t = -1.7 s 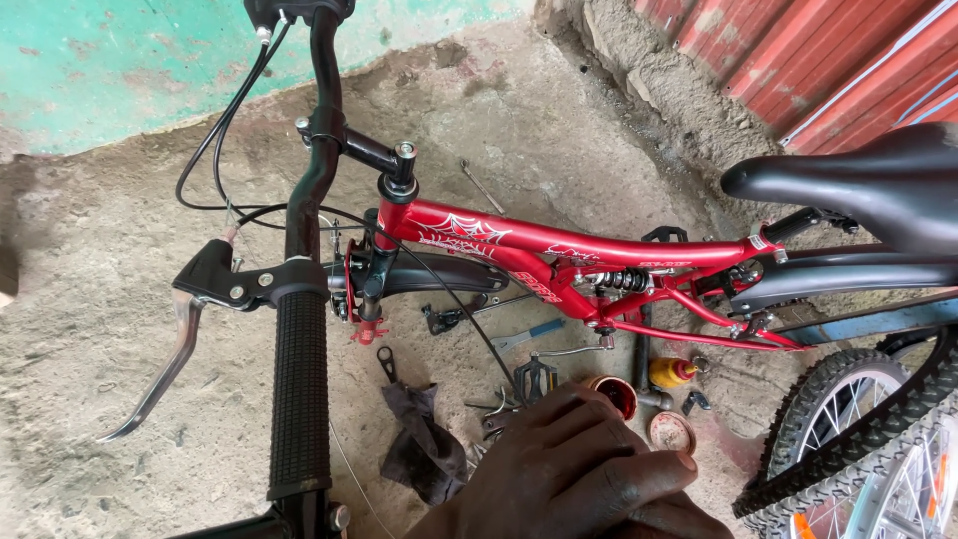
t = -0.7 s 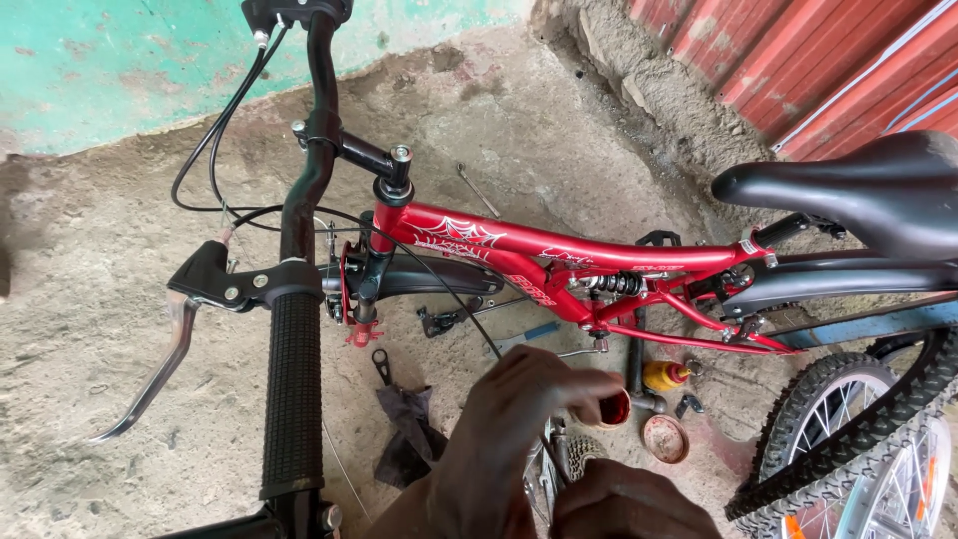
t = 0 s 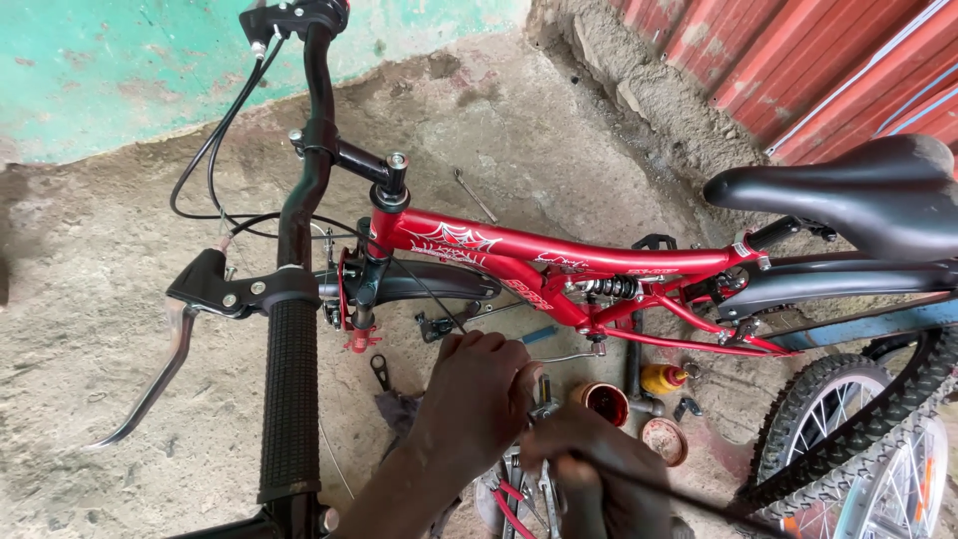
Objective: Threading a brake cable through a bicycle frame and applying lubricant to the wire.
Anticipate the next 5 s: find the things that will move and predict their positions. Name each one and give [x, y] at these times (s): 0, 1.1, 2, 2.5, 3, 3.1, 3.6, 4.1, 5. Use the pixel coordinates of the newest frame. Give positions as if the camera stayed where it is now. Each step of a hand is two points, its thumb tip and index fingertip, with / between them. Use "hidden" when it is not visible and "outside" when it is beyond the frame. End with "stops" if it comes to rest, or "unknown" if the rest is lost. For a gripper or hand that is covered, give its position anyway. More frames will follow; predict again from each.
black brake cable housing: [599, 467] [514, 279] [579, 302] [643, 345] [442, 341] [427, 327] [507, 332] [496, 302] [542, 375]
thin metal spoke: hidden hidden hidden hidden hidden hidden hidden [610, 314] [726, 340]
left hand: [534, 370]/[525, 372] [517, 312]/[535, 301] [566, 337]/[577, 330] [623, 372]/[625, 341] [571, 355]/[578, 341] [535, 348]/[545, 334] [502, 320]/[511, 311] [502, 321]/[521, 316] [523, 329]/[529, 328]
right hand: [568, 452]/[528, 459] [493, 474]/[493, 476] unknown

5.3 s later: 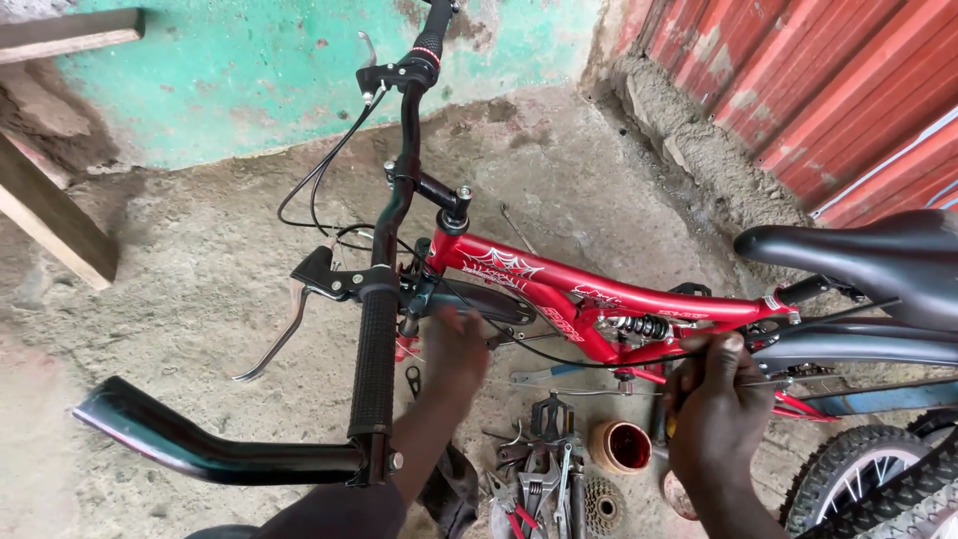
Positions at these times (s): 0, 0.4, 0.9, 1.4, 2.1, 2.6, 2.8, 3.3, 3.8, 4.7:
black brake cable housing: [614, 364] [553, 387] [536, 392] [606, 371] [564, 348] [460, 455] [555, 448] [326, 343] [319, 350] [291, 392]
thin metal spoke: [766, 383] [654, 376] [622, 391] [635, 375] [641, 365] [646, 356] [653, 302] [593, 347] [589, 345] [559, 382]
left hand: [473, 317]/[466, 314] [378, 231]/[379, 215] [386, 227]/[396, 216] [551, 347]/[564, 338] [574, 353]/[583, 366] [533, 316]/[542, 333] [543, 338]/[551, 326] [508, 364]/[550, 341] [510, 365]/[546, 339] [504, 382]/[510, 384]
right hand: [732, 336]/[685, 349] [605, 372]/[578, 371] [574, 391]/[554, 390] [595, 387]/[584, 391] [562, 406]/[550, 395] [632, 357]/[670, 301] [650, 348]/[664, 306] [650, 369]/[618, 343] [650, 373]/[620, 346] [591, 393]/[573, 387]

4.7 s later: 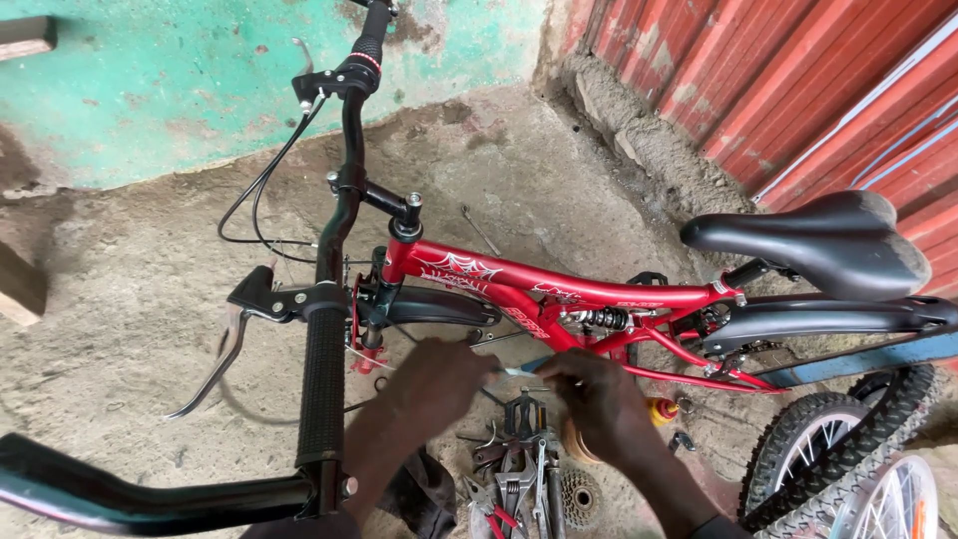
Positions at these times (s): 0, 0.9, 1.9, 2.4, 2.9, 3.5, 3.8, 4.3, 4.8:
black brake cable housing: [247, 412] [273, 407] [502, 399] [510, 407] [526, 412] [497, 410] [520, 426] [515, 389] [414, 361]
yellow oil bottle with red cap: [662, 410] [662, 410] [662, 410] [662, 410] [662, 410] [686, 426] [702, 416] [618, 337] [648, 283]
left hand: [470, 378]/[477, 380] [482, 399]/[491, 397] [509, 344]/[516, 369] [517, 346]/[523, 381] [532, 338]/[536, 361] [502, 374]/[510, 414] [517, 351]/[523, 382] [501, 324]/[510, 353] [541, 366]/[547, 373]
right hand: [556, 381]/[539, 377] [557, 389]/[550, 389] [556, 503]/[543, 503] [567, 486]/[548, 468] [630, 427]/[625, 438] [666, 436]/[699, 429] [684, 414]/[720, 430] [603, 367]/[633, 326] [707, 297]/[670, 264]

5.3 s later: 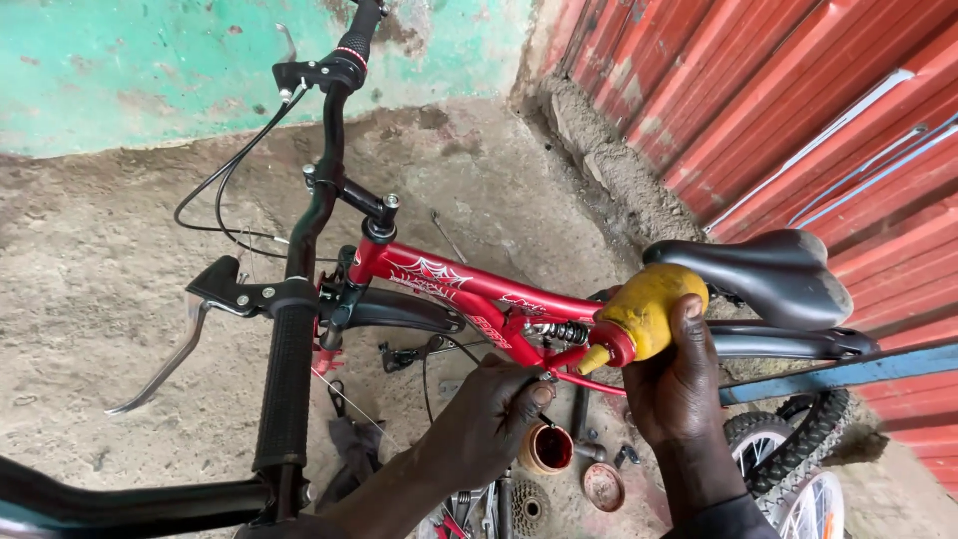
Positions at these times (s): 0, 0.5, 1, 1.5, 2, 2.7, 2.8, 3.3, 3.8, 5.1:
black brake cable housing: [425, 382] [427, 376] [424, 376] [427, 376] [428, 374] [427, 375] [427, 375] [428, 376] [429, 376] [505, 315]
yellow oil bottle with red cap: [647, 314] [638, 306] [645, 304] [648, 306] [647, 305] [651, 306] [651, 306] [652, 307] [659, 305] [603, 340]
left hand: [546, 393]/[542, 413] [558, 383]/[550, 412] [560, 387]/[546, 414] [562, 388]/[547, 416] [563, 388]/[549, 416] [562, 387]/[550, 414] [562, 387]/[550, 414] [563, 385]/[551, 416] [564, 387]/[558, 411] [516, 337]/[531, 345]
right hand: [697, 303]/[648, 274] [692, 293]/[664, 266] [689, 298]/[687, 263] [690, 298]/[684, 263] [690, 298]/[686, 261] [692, 299]/[689, 261] [692, 300]/[688, 261] [692, 299]/[691, 264] [707, 298]/[699, 264] [622, 314]/[565, 323]

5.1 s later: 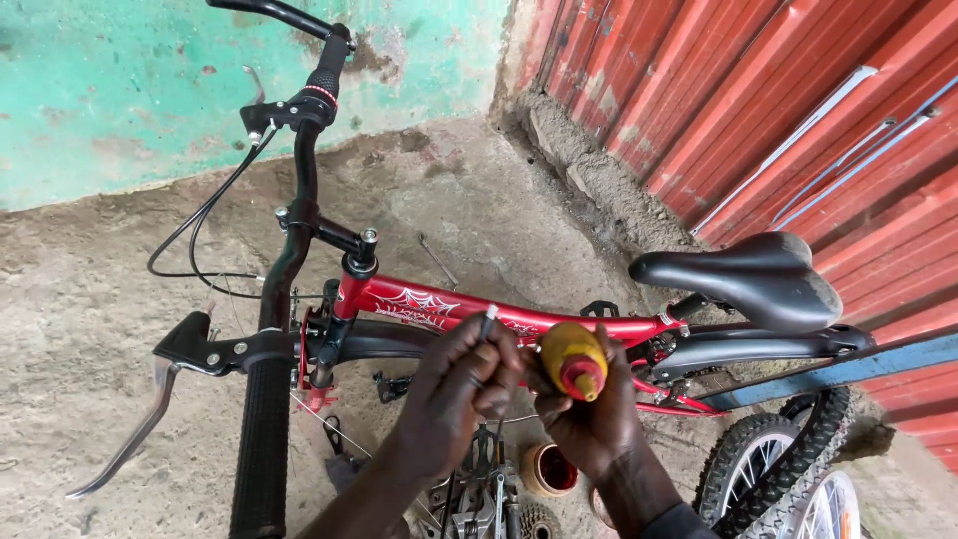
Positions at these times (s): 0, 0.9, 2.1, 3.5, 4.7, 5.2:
black brake cable housing: [482, 337] [481, 282] [582, 464] hidden [467, 510] [465, 511]
yellow oil bottle with red cap: [573, 359] [552, 384] [574, 367] [602, 329] [633, 303] [632, 303]
left hand: [495, 359]/[510, 366] [498, 351]/[514, 361] [568, 401]/[568, 436] [442, 305]/[463, 304] [513, 370]/[539, 361] [515, 372]/[540, 361]
right hand: [605, 324]/[549, 337] [572, 350]/[520, 353] [600, 334]/[553, 355] [644, 299]/[599, 312] [658, 296]/[657, 275] [653, 296]/[659, 276]

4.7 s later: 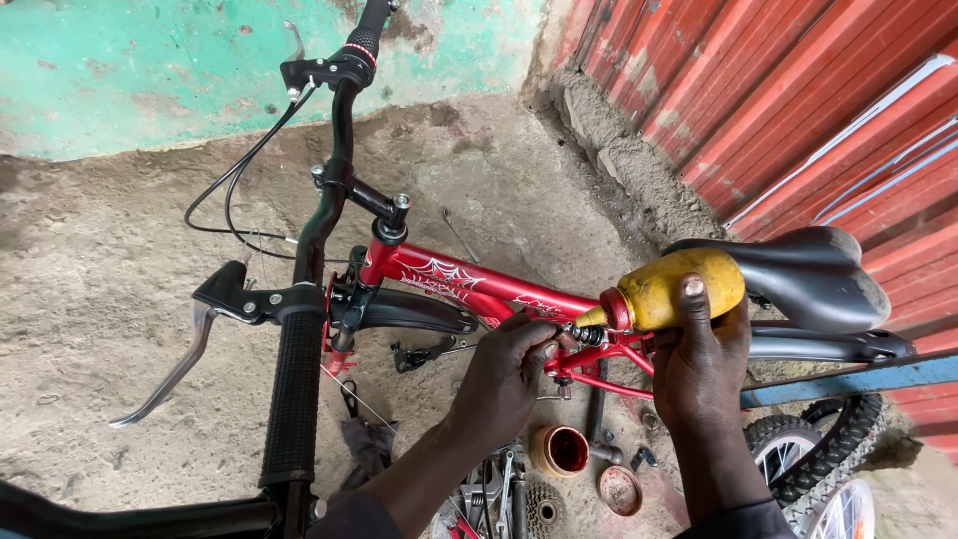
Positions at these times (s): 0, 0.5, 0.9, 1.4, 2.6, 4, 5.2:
black brake cable housing: [486, 487] [485, 488] [484, 489] [483, 493] [483, 495] [483, 496] [431, 438]
yellow oil bottle with red cap: [672, 292] [671, 291] [671, 292] [672, 291] [673, 290] [676, 289] [637, 296]
left hand: [541, 352]/[569, 344] [543, 354]/[570, 344] [546, 351]/[570, 345] [546, 355]/[570, 346] [549, 353]/[570, 347] [547, 354]/[571, 346] [443, 261]/[462, 255]
right hand: [701, 286]/[699, 265] [696, 286]/[701, 265] [694, 286]/[702, 264] [694, 287]/[701, 264] [695, 285]/[705, 260] [697, 286]/[709, 261] [665, 295]/[650, 286]

